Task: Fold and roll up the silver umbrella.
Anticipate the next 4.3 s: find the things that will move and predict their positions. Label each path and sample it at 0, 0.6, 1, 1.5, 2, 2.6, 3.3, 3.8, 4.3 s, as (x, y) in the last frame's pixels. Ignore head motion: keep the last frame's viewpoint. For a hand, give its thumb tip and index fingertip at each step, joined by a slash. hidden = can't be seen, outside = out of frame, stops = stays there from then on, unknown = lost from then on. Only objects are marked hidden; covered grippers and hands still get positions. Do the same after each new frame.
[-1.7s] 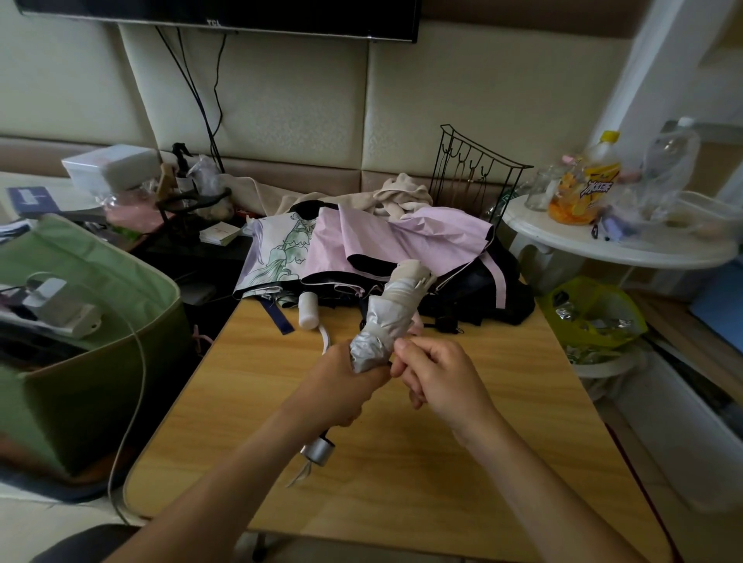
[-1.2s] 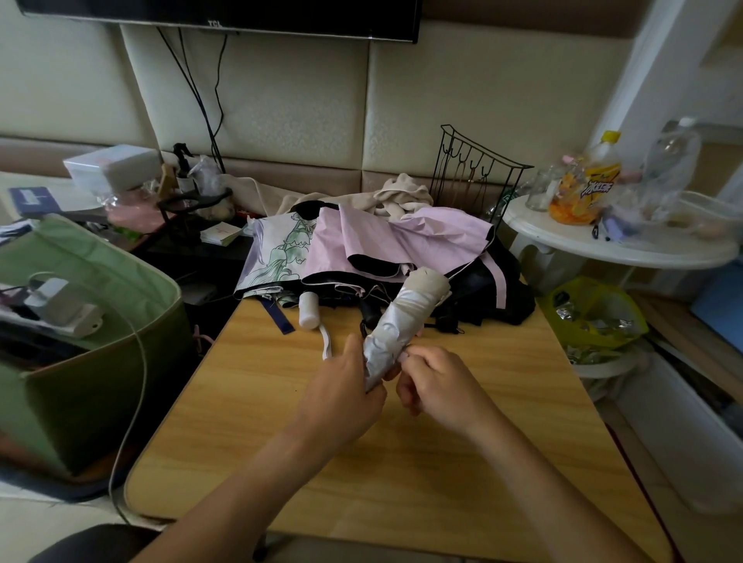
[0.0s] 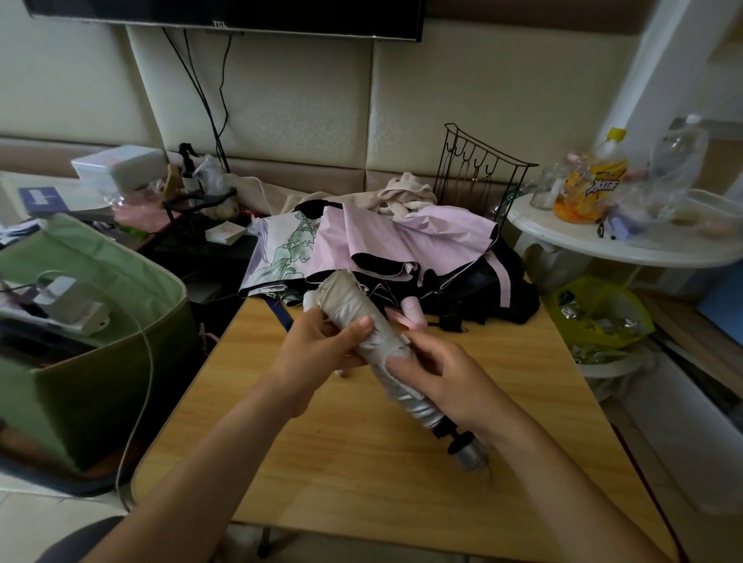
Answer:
silver folding umbrella: (392, 362) (391, 366) (417, 378) (401, 385) (405, 390) (414, 388) (418, 381) (403, 360) (402, 369)
left hand: (368, 324)/(365, 326) (379, 329)/(357, 327) (403, 345)/(381, 300) (374, 402)/(365, 375) (369, 388)/(376, 362) (350, 415)/(352, 365) (387, 400)/(372, 376) (375, 382)/(370, 354) (377, 390)/(367, 380)
right hand: (386, 353)/(379, 339) (368, 379)/(384, 376) (390, 394)/(394, 367) (382, 405)/(386, 368) (398, 408)/(402, 390) (434, 404)/(432, 389) (425, 399)/(429, 378) (467, 312)/(448, 341) (451, 338)/(453, 353)

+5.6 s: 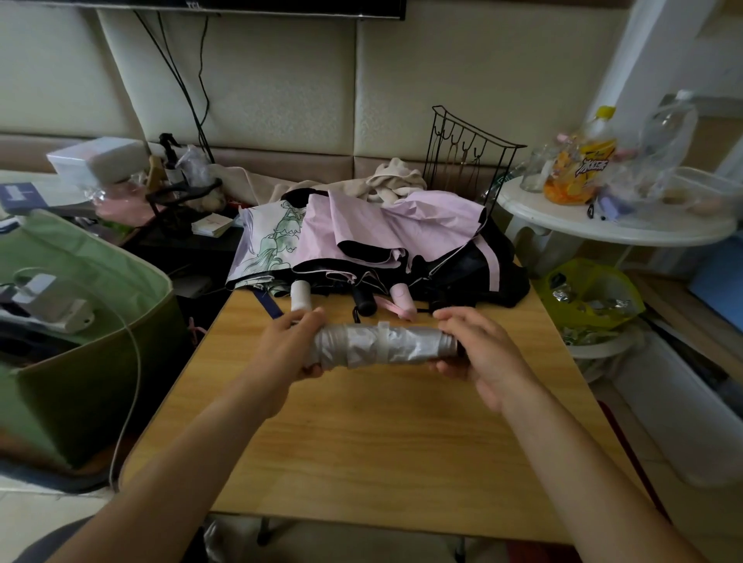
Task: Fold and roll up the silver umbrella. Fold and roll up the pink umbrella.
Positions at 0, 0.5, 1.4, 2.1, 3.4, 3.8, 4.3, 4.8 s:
silver folding umbrella: (389, 345) (402, 352) (467, 353) (489, 318) (509, 324) stops
pink folding umbrella: (382, 230) (382, 230) (382, 230) (382, 230) (386, 247) (379, 289) (383, 304) (363, 330)
left hand: (326, 312)/(331, 332) (316, 310)/(333, 339) (419, 374)/(410, 339) (377, 325)/(386, 304) (346, 315)/(342, 308) (298, 325)/(315, 305) (294, 315)/(301, 286) (270, 284)/(264, 297)
right hand: (438, 322)/(433, 323) (456, 318)/(463, 347) (455, 373)/(457, 347) (469, 333)/(477, 298) (460, 320)/(456, 304) (507, 280)/(490, 284) (457, 276)/(448, 288) (423, 304)/(426, 302)

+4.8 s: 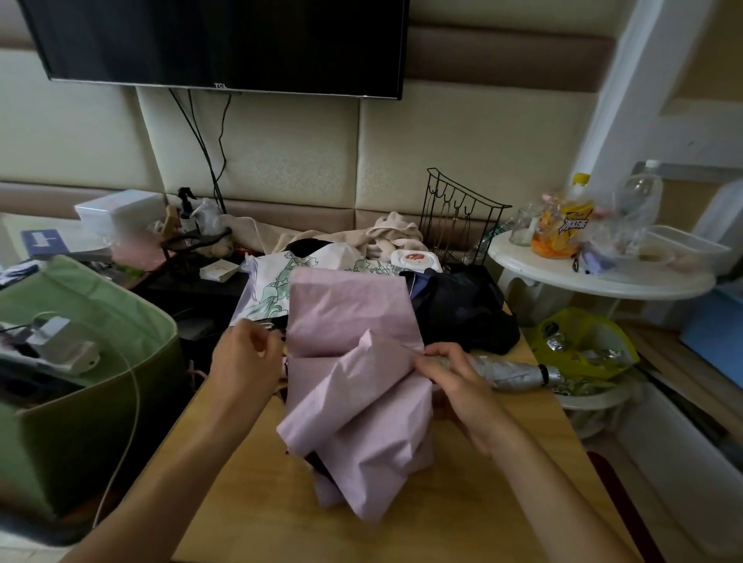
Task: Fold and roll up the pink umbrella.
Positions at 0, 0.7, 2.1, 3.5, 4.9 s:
pink folding umbrella: (358, 377) (354, 373) (360, 356) (362, 370) (366, 386)
left hand: (272, 332)/(265, 344) (315, 362)/(321, 345) (366, 398)/(366, 351) (284, 388)/(284, 395) (327, 469)/(320, 455)
right hand: (414, 353)/(417, 351) (422, 345)/(406, 361) (379, 355)/(384, 313) (376, 440)/(367, 440) (378, 502)/(366, 497)

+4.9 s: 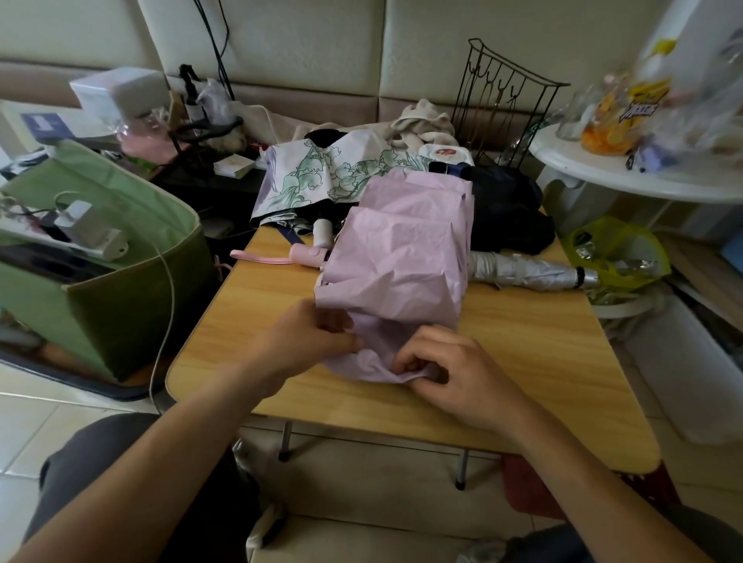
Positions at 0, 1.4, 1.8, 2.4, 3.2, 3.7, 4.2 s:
left hand: (360, 344)/(353, 332) (356, 322)/(360, 326) (353, 356)/(357, 358) (409, 388)/(403, 358) (421, 360)/(419, 354) (436, 395)/(422, 388) (402, 379)/(404, 331)
right hand: (408, 374)/(396, 368) (430, 335)/(438, 329) (424, 359)/(432, 355) (421, 365)/(429, 366) (434, 351)/(423, 334) (452, 349)/(415, 321) (415, 370)/(415, 341)

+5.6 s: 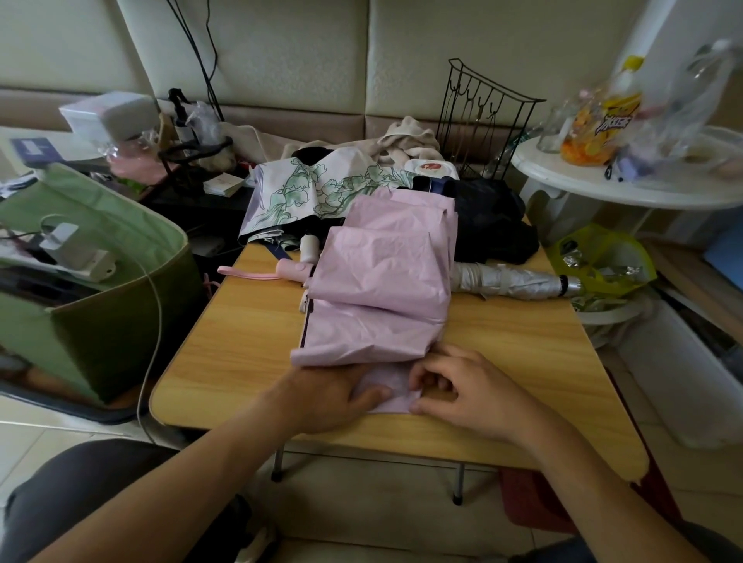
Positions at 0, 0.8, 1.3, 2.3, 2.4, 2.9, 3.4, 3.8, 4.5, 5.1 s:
left hand: (388, 387)/(386, 352) (310, 297)/(339, 326) (322, 333)/(337, 315) (386, 376)/(394, 329) (387, 385)/(394, 328) (390, 391)/(394, 328) (320, 297)/(345, 316) (335, 326)/(341, 320) (338, 327)/(339, 317) (373, 377)/(385, 330)
right hand: (411, 407)/(412, 390) (406, 389)/(415, 376) (407, 400)/(396, 398) (390, 384)/(396, 340) (388, 400)/(394, 341) (431, 313)/(446, 274) (416, 354)/(416, 345) (425, 377)/(396, 376) (387, 400)/(395, 330) (390, 405)/(391, 335)

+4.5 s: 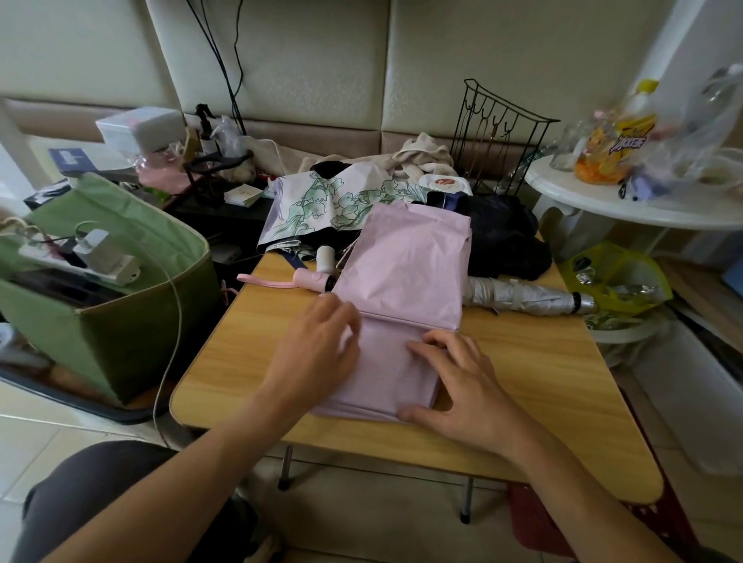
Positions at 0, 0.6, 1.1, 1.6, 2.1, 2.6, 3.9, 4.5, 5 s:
left hand: (352, 336)/(354, 326) (385, 386)/(398, 340) (387, 382)/(398, 340) (304, 272)/(346, 315) (327, 272)/(348, 316) (328, 292)/(331, 292) (331, 278)/(325, 251) (334, 283)/(333, 260) (285, 273)/(333, 336)
right hand: (399, 410)/(407, 340) (402, 414)/(403, 346) (434, 312)/(461, 270) (418, 363)/(419, 357) (449, 308)/(466, 277) (442, 312)/(445, 290) (446, 312)/(454, 278) (443, 302)/(443, 281) (450, 302)/(444, 289)

